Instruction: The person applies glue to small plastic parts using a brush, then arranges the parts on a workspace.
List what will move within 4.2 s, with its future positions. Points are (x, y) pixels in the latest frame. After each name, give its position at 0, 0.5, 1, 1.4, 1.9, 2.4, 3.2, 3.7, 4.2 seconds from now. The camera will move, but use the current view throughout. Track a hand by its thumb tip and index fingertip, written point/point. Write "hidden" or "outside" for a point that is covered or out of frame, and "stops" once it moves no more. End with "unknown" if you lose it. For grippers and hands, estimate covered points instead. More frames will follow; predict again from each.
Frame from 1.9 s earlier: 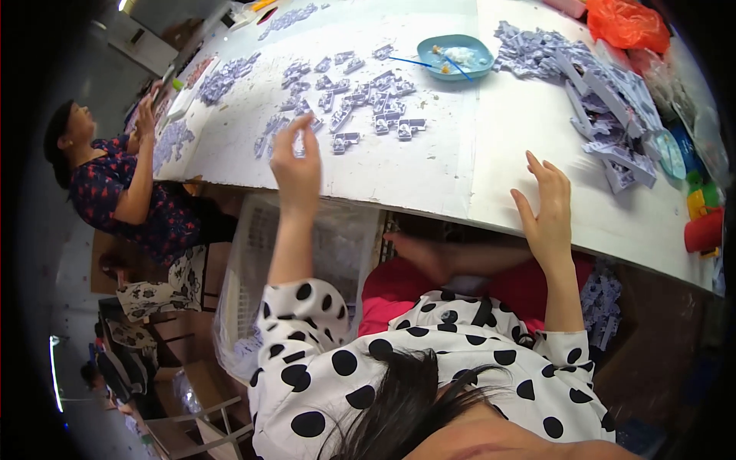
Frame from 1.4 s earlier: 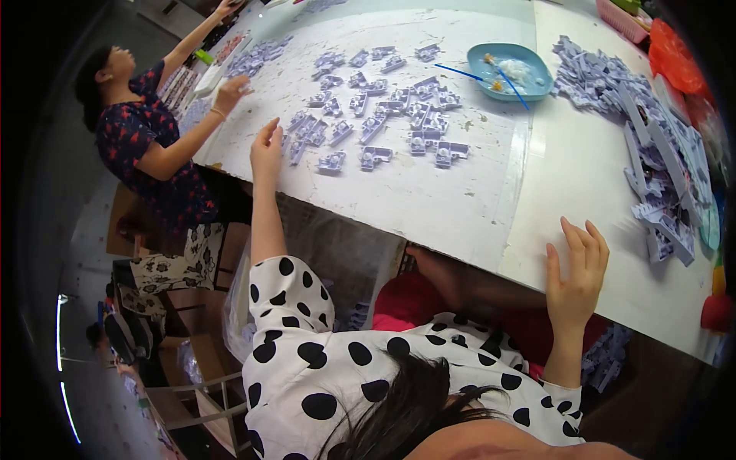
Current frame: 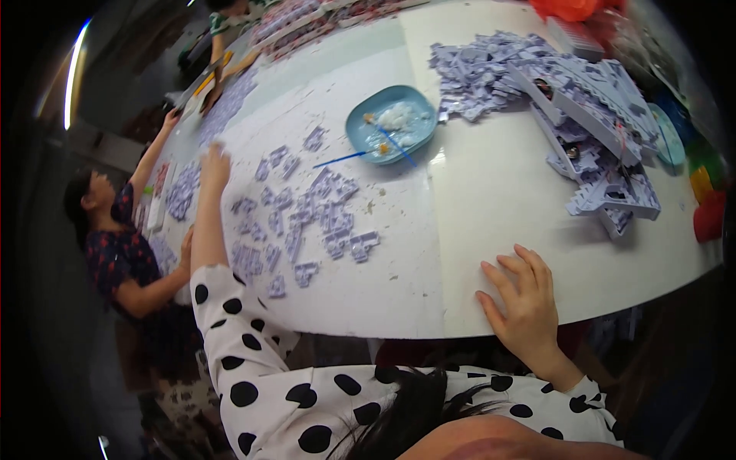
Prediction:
left hand: (234, 147)/(228, 136) (533, 71)/(529, 35) (441, 302)/(448, 265) (411, 285)/(398, 258) (418, 287)/(413, 267) unknown
right hand: (492, 295)/(497, 268) (488, 291)/(491, 268) (487, 294)/(491, 268) (489, 282)/(493, 256) stops

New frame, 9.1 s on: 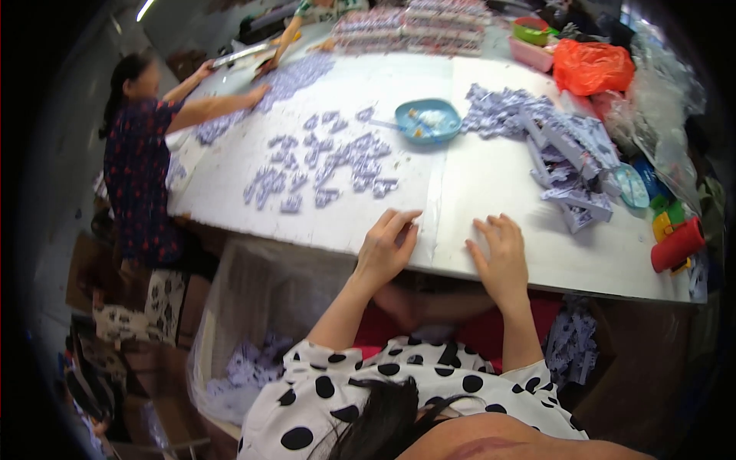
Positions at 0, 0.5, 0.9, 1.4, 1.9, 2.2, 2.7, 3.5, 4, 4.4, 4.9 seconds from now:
small lavender plastic part: (362, 182) (362, 182) (362, 182) (362, 182) (362, 182) (362, 182) (362, 182) (362, 182) (362, 182) (362, 182) (383, 205)
left hand: (413, 228)/(418, 213) (410, 228)/(415, 212) (368, 222)/(367, 206) (276, 210)/(257, 200) (276, 226)/(258, 214) (293, 215)/(277, 199) (315, 223)/(301, 204) (295, 227)/(280, 209) (355, 210)/(348, 188) (391, 221)/(377, 193) (377, 193)/(364, 168)
right hand: (473, 243)/(482, 223) (469, 244)/(477, 223) (473, 251)/(478, 227) (644, 380)/(671, 329) (636, 443)/(671, 410) (643, 429)/(683, 366) unknown

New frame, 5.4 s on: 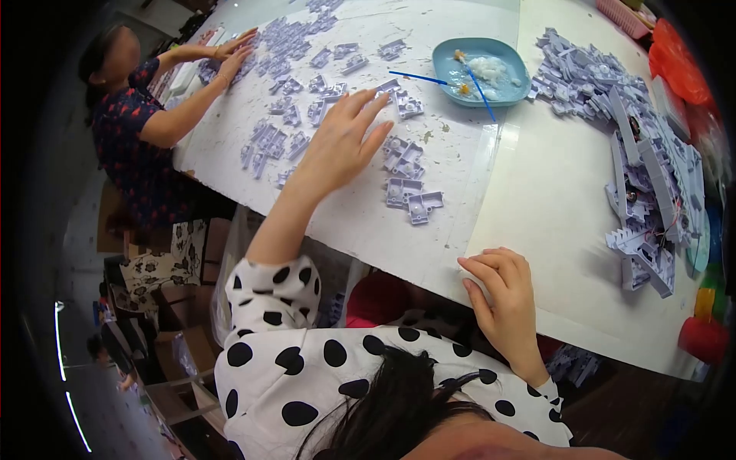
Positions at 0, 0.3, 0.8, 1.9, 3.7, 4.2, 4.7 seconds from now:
left hand: (386, 128)/(388, 98) (410, 136)/(407, 104) (381, 67)/(386, 57) (394, 98)/(397, 72) (302, 96)/(305, 71) (330, 85)/(334, 72) (328, 89)/(332, 80)

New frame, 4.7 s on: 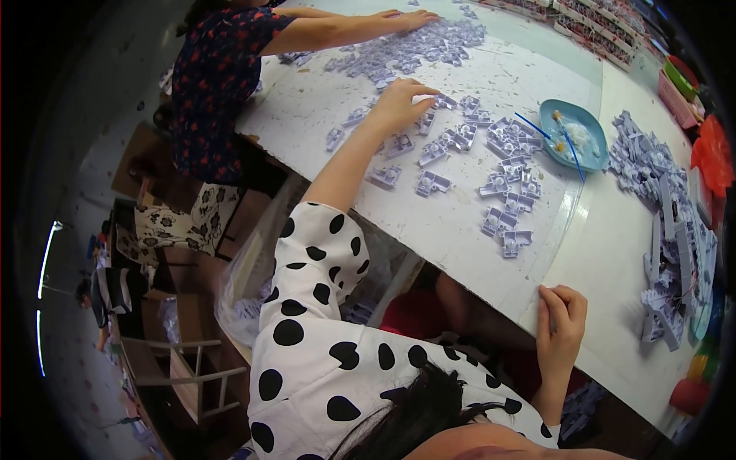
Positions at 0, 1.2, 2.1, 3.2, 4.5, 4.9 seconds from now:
small lavender plastic part: hidden (317, 110) (349, 117) (349, 117) hidden hidden
left hand: (433, 103)/(437, 96) (316, 105)/(311, 104) (501, 221)/(506, 188) (513, 226)/(512, 189) (524, 172)/(503, 124) (502, 137)/(485, 101)

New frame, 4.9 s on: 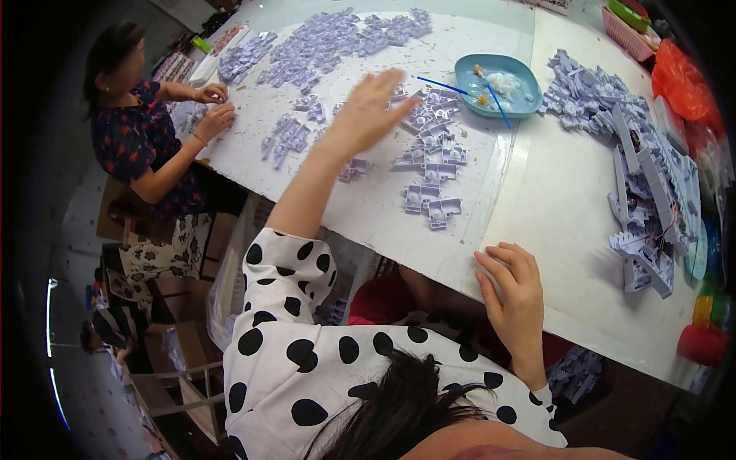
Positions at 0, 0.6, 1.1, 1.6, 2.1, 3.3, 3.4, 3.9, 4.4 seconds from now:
left hand: (419, 105)/(400, 75) (349, 93)/(370, 85) (328, 119)/(351, 106) (343, 130)/(345, 110) (317, 150)/(315, 130) (308, 180)/(301, 164) (299, 163)/(291, 145) (322, 122)/(311, 100) (289, 132)/(276, 117)

